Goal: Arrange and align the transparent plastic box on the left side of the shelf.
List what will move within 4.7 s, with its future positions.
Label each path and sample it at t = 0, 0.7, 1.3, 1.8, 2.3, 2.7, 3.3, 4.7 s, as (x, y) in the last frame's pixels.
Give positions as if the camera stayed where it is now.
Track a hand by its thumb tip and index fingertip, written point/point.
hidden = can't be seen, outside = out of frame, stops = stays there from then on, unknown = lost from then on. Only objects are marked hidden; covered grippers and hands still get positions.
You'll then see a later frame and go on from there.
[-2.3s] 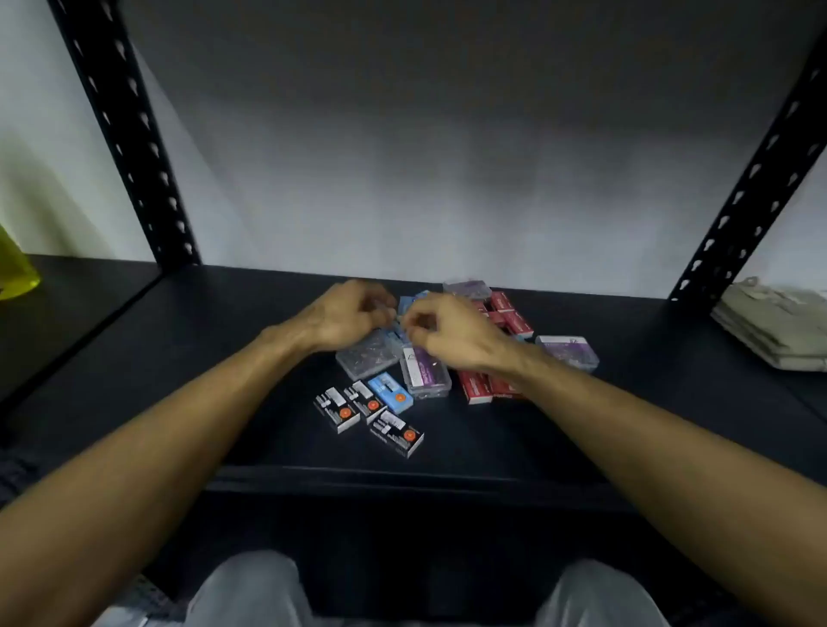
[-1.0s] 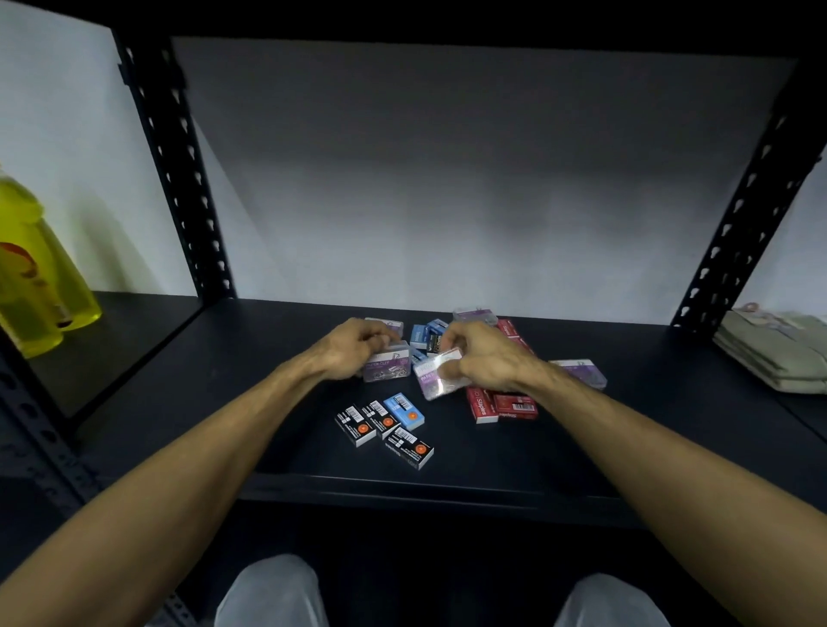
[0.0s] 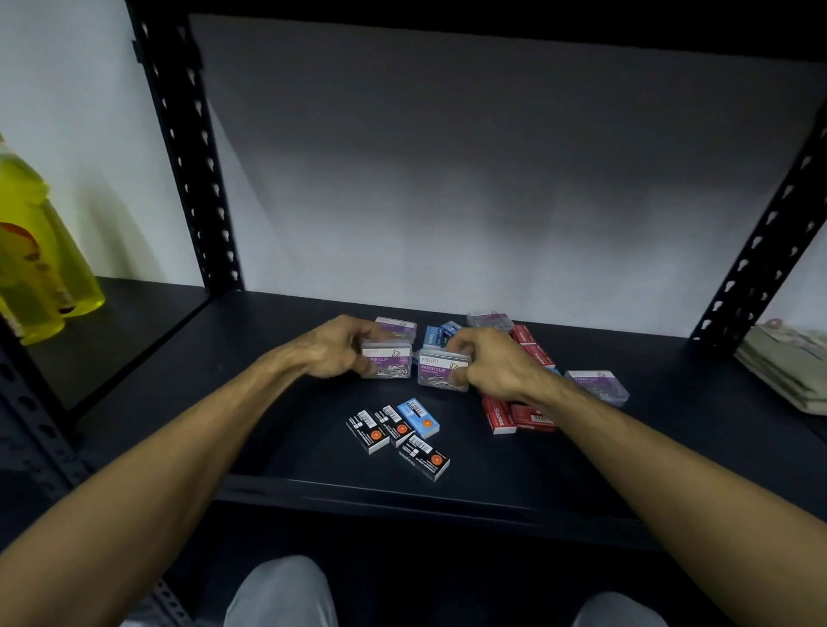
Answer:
clear plastic box with purple label: (386, 359) (276, 340) (265, 333) stops
clear plastic box with purple label: (442, 368) (336, 342) (324, 338) stops
clear plastic box with purple label: (397, 330) (397, 330) (397, 330) (397, 330) (397, 330) (401, 332) (406, 334) (252, 358)
clear plastic box with purple label: (490, 321) (490, 321) (490, 321) (490, 321) (477, 319) (482, 322) (493, 324) (319, 364)
left hand: (373, 370)/(388, 346) (259, 352)/(280, 330) (253, 345)/(272, 324) (283, 293)/(299, 271) (391, 326)/(401, 306) (399, 339)/(407, 321) (400, 341)/(415, 322) (233, 360)/(262, 343)
right hand: (450, 378)/(447, 355) (343, 350)/(344, 325) (331, 345)/(332, 321) (367, 316)/(373, 291) (479, 311)/(473, 301) (484, 328)/(478, 307) (497, 335)/(495, 309) (325, 371)/(319, 345)

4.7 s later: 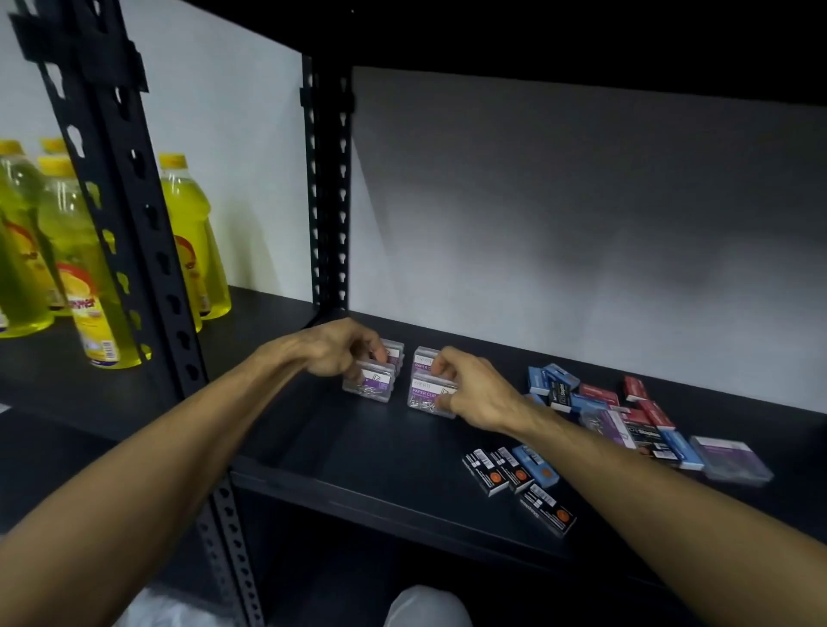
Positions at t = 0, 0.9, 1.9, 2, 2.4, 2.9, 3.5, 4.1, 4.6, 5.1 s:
clear plastic box with purple label: (607, 427) (607, 427) (616, 431) (618, 429) (614, 420) (618, 421) (625, 420) (589, 405) (473, 384) (354, 403)
clear plastic box with purple label: (730, 459) (730, 459) (732, 462) (734, 465) (756, 474) (756, 463) (748, 461) (719, 430) (550, 417) (430, 421)
left hand: (352, 380)/(379, 366) (454, 341)/(457, 327) (645, 440)/(614, 399) (636, 443)/(619, 390) (598, 431)/(623, 395) (607, 429)/(624, 397) (615, 434)/(614, 397) (574, 417)/(585, 390) (459, 396)/(472, 367) (338, 416)/(359, 389)
right hand: (438, 402)/(435, 376) (503, 378)/(505, 359) (715, 453)/(701, 416) (717, 454)/(706, 419) (751, 467)/(729, 451) (757, 466)/(744, 439) (759, 467)/(735, 436) (728, 437)/(710, 409) (559, 426)/(546, 397) (439, 426)/(430, 395)

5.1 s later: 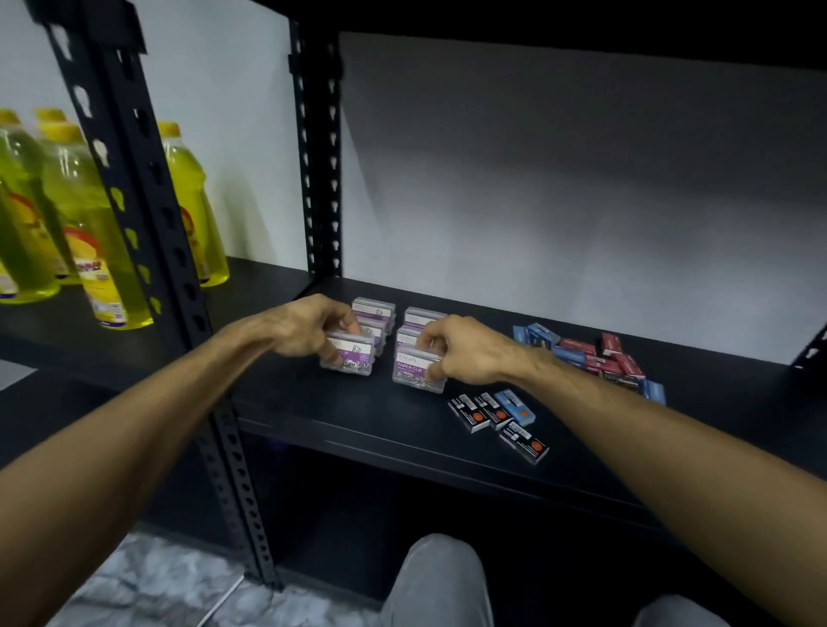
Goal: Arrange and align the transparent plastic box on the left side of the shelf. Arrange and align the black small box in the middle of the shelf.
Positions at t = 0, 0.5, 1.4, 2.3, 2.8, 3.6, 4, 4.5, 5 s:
small black staple box: (468, 412) (468, 412) (468, 412) (468, 412) (477, 414) (514, 392) (505, 385) (507, 385) (512, 388)
small black staple box: (492, 410) (492, 410) (492, 410) (492, 410) (499, 407) (549, 397) (558, 390) stops
small blue staple box: (514, 406) (514, 406) (514, 406) (514, 406) (514, 406) (569, 392) hidden hidden hidden
left hand: (335, 366)/(354, 342) (330, 372)/(346, 349) (414, 334)/(425, 304) (483, 406)/(493, 389) (482, 423)/(497, 402) (515, 391)/(523, 386) (509, 369)/(523, 370) (497, 361)/(524, 364) (514, 393)/(530, 378)
right hand: (427, 373)/(419, 346) (413, 380)/(406, 352) (480, 356)/(475, 331) (510, 399)/(506, 383) (492, 419)/(491, 396) (559, 405)/(550, 391) (572, 386)/(556, 385) (575, 396)/(559, 379) (573, 401)/(566, 387)

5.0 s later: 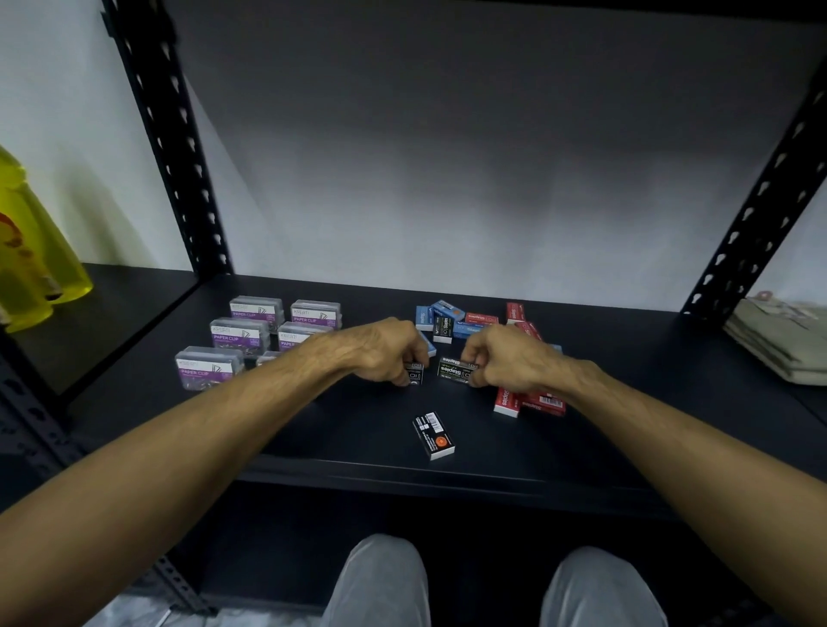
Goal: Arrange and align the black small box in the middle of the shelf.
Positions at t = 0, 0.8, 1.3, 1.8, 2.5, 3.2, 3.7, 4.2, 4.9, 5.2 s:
small black staple box: (411, 374) (411, 356) (403, 371) (384, 318) (366, 309) (383, 329) (384, 334) stops
small black staple box: (456, 371) (459, 363) (455, 377) (433, 336) (394, 334) (433, 334) (420, 340) stops
left hand: (408, 380)/(427, 361) (406, 360)/(423, 351) (395, 373)/(414, 359) (378, 321)/(395, 312) (361, 313)/(377, 304) (379, 332)/(394, 328) (380, 337)/(395, 331) (377, 336)/(395, 331) (462, 327)/(469, 323) (504, 339)/(511, 335)
right hand: (467, 380)/(461, 366) (456, 374)/(452, 366) (456, 386)/(449, 369) (435, 343)/(436, 336) (395, 337)/(392, 334) (435, 335)/(440, 336) (422, 341)/(417, 337) (421, 342)/(416, 338) (526, 322)/(510, 320) (550, 351)/(529, 347)

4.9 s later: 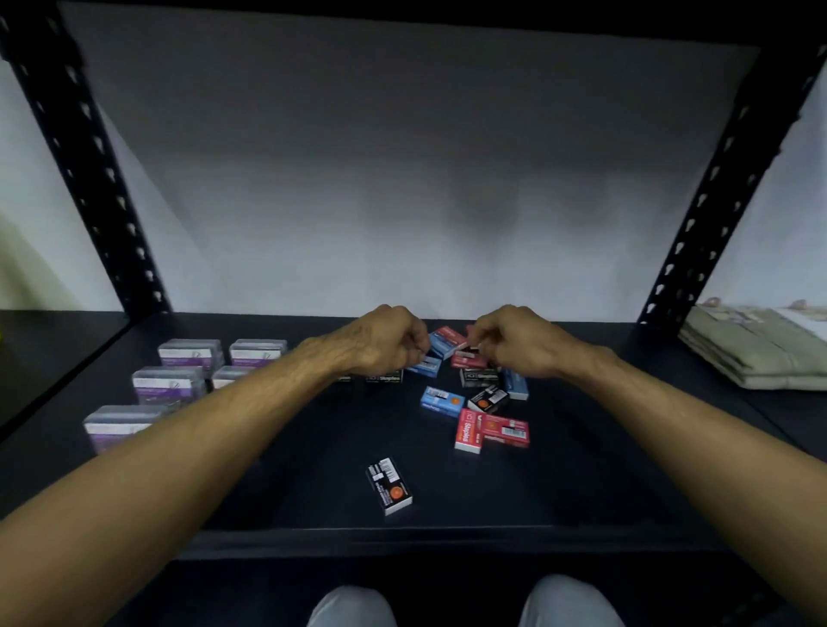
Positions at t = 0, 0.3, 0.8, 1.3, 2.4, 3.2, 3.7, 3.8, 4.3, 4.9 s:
small black staple box: (389, 486) (389, 486) (389, 486) (389, 486) (389, 486) (389, 486) (389, 486) (389, 486) (389, 486) (397, 467)
small black staple box: (479, 378) (479, 378) (483, 378) (457, 378) (344, 366) (329, 396) (327, 398) (322, 392) stops
small black staple box: (488, 398) (488, 398) (494, 401) (500, 389) (414, 378) (375, 396) (380, 395) stops
left hand: (418, 357)/(426, 352) (464, 367)/(470, 361) (479, 380)/(476, 371) (448, 381)/(458, 363) (337, 371)/(349, 360) (321, 397)/(336, 379) (333, 395)/(344, 371) (342, 392)/(353, 368) (385, 492)/(423, 452) (401, 476)/(411, 454)
right hand: (484, 348)/(468, 346) (511, 377)/(490, 373) (502, 408)/(489, 384) (507, 380)/(503, 388) (424, 384)/(427, 386) (382, 395)/(381, 391) (385, 385)/(389, 374) (390, 373)/(396, 369) (414, 343)/(413, 339) (411, 339)/(420, 342)

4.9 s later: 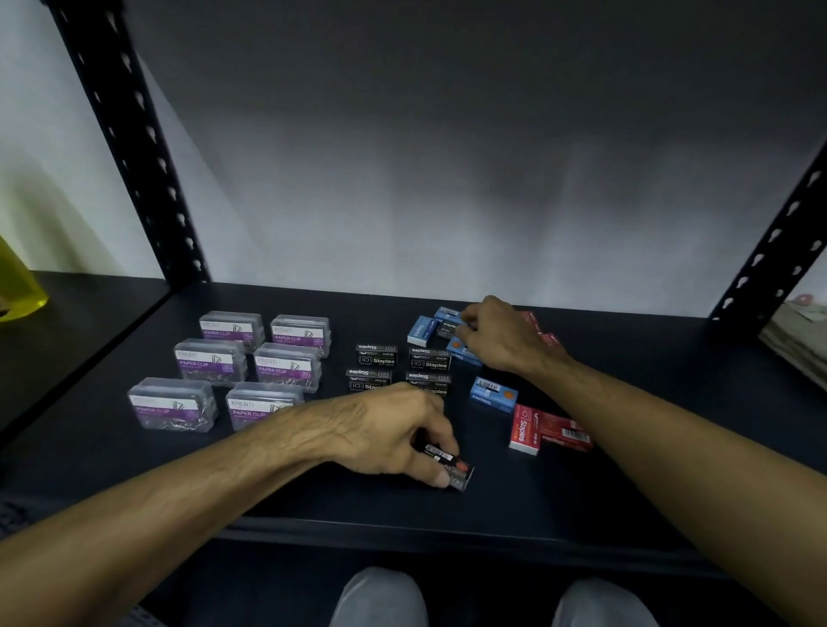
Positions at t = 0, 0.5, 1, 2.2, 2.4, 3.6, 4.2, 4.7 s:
small black staple box: (447, 465) (441, 440) (432, 435) (401, 417) (396, 426) (392, 416) (381, 423) (378, 421)
small black staple box: (447, 331) (447, 331) (464, 347) (486, 407) (478, 435) (446, 428) (440, 438) (427, 433)
left hand: (452, 475)/(461, 450) (449, 431)/(456, 425) (417, 430)/(445, 411) (404, 420)/(411, 401) (399, 432)/(408, 409) (389, 422)/(409, 404) (370, 418)/(396, 387) (374, 418)/(379, 406)
right hand: (459, 324)/(467, 328) (463, 332)/(462, 330) (472, 352)/(477, 343) (494, 406)/(484, 390) (481, 434)/(473, 411) (457, 425)/(463, 416) (453, 431)/(446, 412) (438, 423)/(432, 410)

